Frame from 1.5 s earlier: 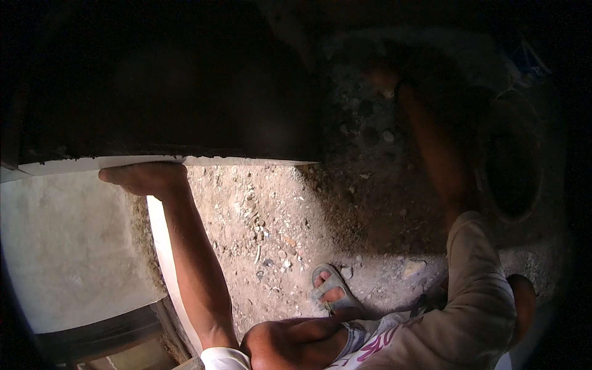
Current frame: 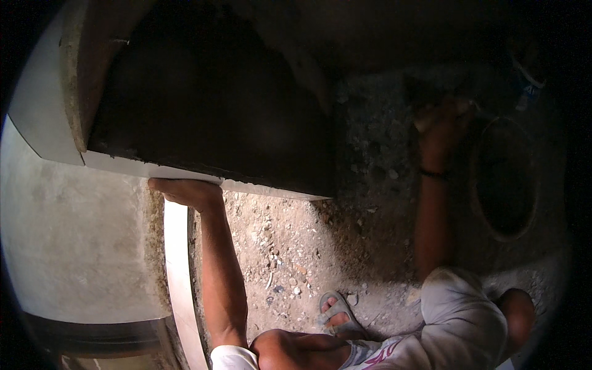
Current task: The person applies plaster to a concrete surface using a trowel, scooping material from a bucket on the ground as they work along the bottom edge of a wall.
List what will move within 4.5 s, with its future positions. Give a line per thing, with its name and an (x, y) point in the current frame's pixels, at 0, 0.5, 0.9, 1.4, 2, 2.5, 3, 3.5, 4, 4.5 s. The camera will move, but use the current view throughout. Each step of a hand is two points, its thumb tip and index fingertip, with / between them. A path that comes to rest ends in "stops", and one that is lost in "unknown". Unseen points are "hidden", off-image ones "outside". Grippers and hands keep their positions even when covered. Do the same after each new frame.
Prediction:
wooden-handled trowel: (444, 107) (395, 134) (548, 164) (524, 205) (511, 210) (516, 220) (510, 160) (404, 133) (375, 138) (372, 141)
left hand: (156, 173)/(165, 164) (159, 169)/(164, 158) (154, 178)/(173, 157) (158, 165)/(172, 157) (159, 167)/(173, 152) (163, 161)/(164, 160) (156, 171)/(171, 152) (187, 148)/(161, 165) (191, 161)/(152, 164) (186, 165)/(148, 167)
right hand: (439, 100)/(446, 93) (379, 143)/(383, 126) (551, 183)/(544, 156) (524, 220)/(528, 226) (513, 213)/(508, 219) (516, 229)/(510, 227) (518, 170)/(503, 166) (406, 122)/(400, 122) (361, 145)/(367, 134) (374, 138)/(368, 138)

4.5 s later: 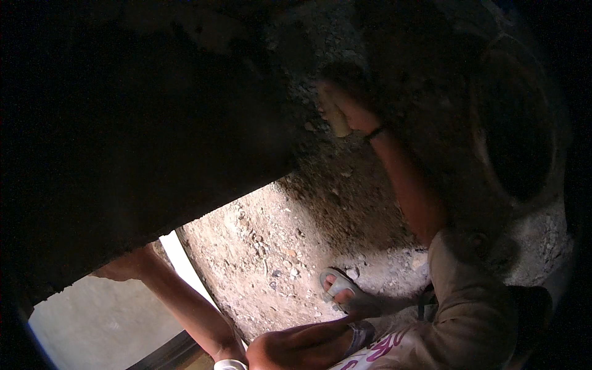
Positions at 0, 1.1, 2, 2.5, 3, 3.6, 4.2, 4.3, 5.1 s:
wooden-handled trowel: (320, 89) (244, 95) (227, 65) (294, 118) (252, 126) (288, 154) (274, 189) (293, 198) (250, 204)
left hand: (119, 217)/(87, 245) (123, 206)/(89, 239) (131, 214)/(84, 247) (125, 212)/(86, 245) (122, 212)/(88, 243) (113, 206)/(93, 234) (87, 236)/(93, 231) (94, 223)/(93, 237) (94, 234)/(95, 234)
right hand: (321, 85)/(315, 86) (234, 100)/(241, 114) (229, 56)/(231, 66) (286, 114)/(288, 121) (249, 117)/(252, 134) (287, 146)/(285, 164) (277, 208)/(283, 201) (294, 204)/(299, 206) (248, 196)/(253, 211)

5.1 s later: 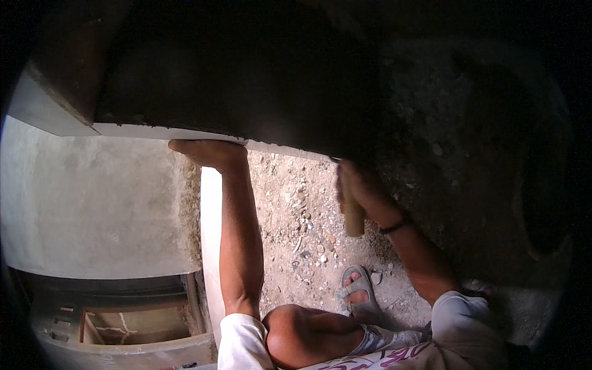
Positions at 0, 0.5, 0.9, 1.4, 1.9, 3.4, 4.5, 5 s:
wooden-handled trowel: (340, 166) (202, 167) (373, 171) (370, 215) (402, 135) (375, 191) hidden (551, 204)
left hand: (196, 121)/(186, 127) (186, 150)/(200, 134) (174, 142)/(192, 118) (176, 140)/(190, 118) (174, 144)/(190, 117) (175, 146)/(194, 120) (184, 140)/(205, 120) (177, 137)/(195, 116)
right hand: (343, 159)/(339, 174) (236, 199)/(242, 182) (373, 163)/(370, 174) (377, 210)/(373, 221) (407, 131)/(402, 141) (379, 185)/(376, 199) unknown

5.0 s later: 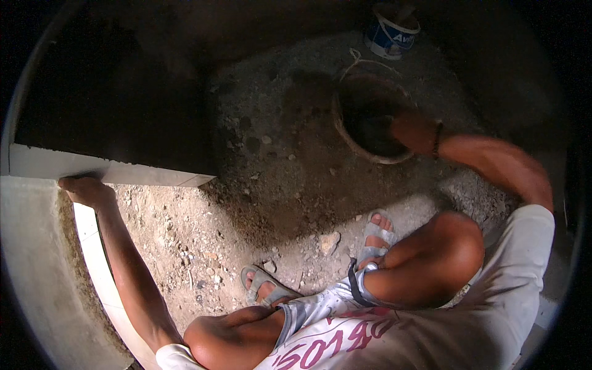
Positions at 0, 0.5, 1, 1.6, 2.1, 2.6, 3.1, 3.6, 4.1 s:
wooden-handled trowel: (387, 122) (407, 134) (390, 141) (393, 140) (405, 146) (377, 74) (251, 66) (287, 17) (184, 49)
brown plaster bucket with rope handle: (374, 118) (374, 118) (389, 118) (385, 118) (380, 116) stops
left hand: (60, 182)/(70, 166) (222, 193)/(214, 170) (348, 107)/(340, 109) (346, 114)/(341, 115) (245, 165)/(238, 131) (55, 148)/(18, 177) (66, 121)/(21, 155) (61, 130)/(16, 164) unknown
right hand: (400, 132)/(398, 128) (415, 149)/(410, 142) (385, 155)/(387, 152) (397, 147)/(394, 150) (410, 153)/(405, 150) (376, 78)/(367, 88) (253, 54)/(247, 61) (264, 15)/(273, 10) (170, 62)/(172, 58)

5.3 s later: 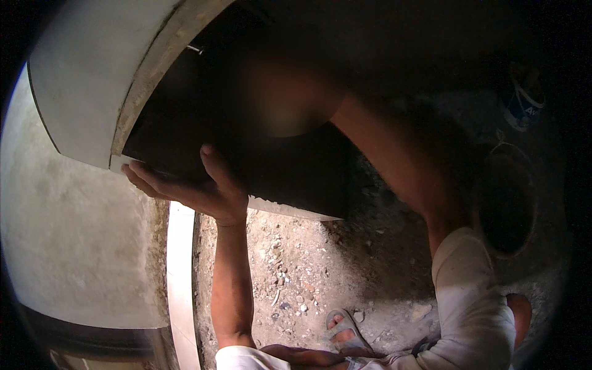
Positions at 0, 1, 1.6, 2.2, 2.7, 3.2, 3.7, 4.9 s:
wooden-handled trowel: (254, 88) (311, 92) (289, 109) (305, 139) (329, 174) (286, 219) (355, 220) (485, 212)
left hand: (212, 146)/(134, 163) (212, 144)/(136, 160) (208, 164)/(137, 160) (203, 165)/(137, 158) (207, 180)/(144, 159) (183, 197)/(142, 161) (206, 179)/(137, 166) (211, 148)/(171, 144)
right hand: (243, 67)/(244, 85) (307, 82)/(302, 87) (284, 116)/(283, 118) (307, 136)/(306, 151) (331, 177)/(329, 185) (293, 222)/(296, 232) (358, 216)/(353, 226) (497, 236)/(496, 210)

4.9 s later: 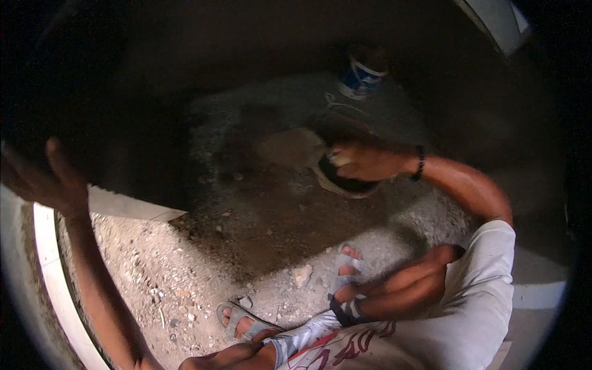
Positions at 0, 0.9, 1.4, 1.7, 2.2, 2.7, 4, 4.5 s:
wooden-handled trowel: (314, 153) (348, 137) (384, 167) (365, 190) (366, 192) (380, 150) (229, 30) (165, 65)
brown plaster bucket with rope handle: (350, 166) (333, 149) (354, 166) (355, 163) (360, 165) (338, 155) stops
right hand: (336, 169)/(328, 150) (334, 152)/(335, 151) (389, 177)/(390, 169) (365, 199)/(365, 188) (367, 196)/(360, 194) (392, 155)/(375, 159) (181, 27)/(173, 28) (156, 53)/(151, 58)

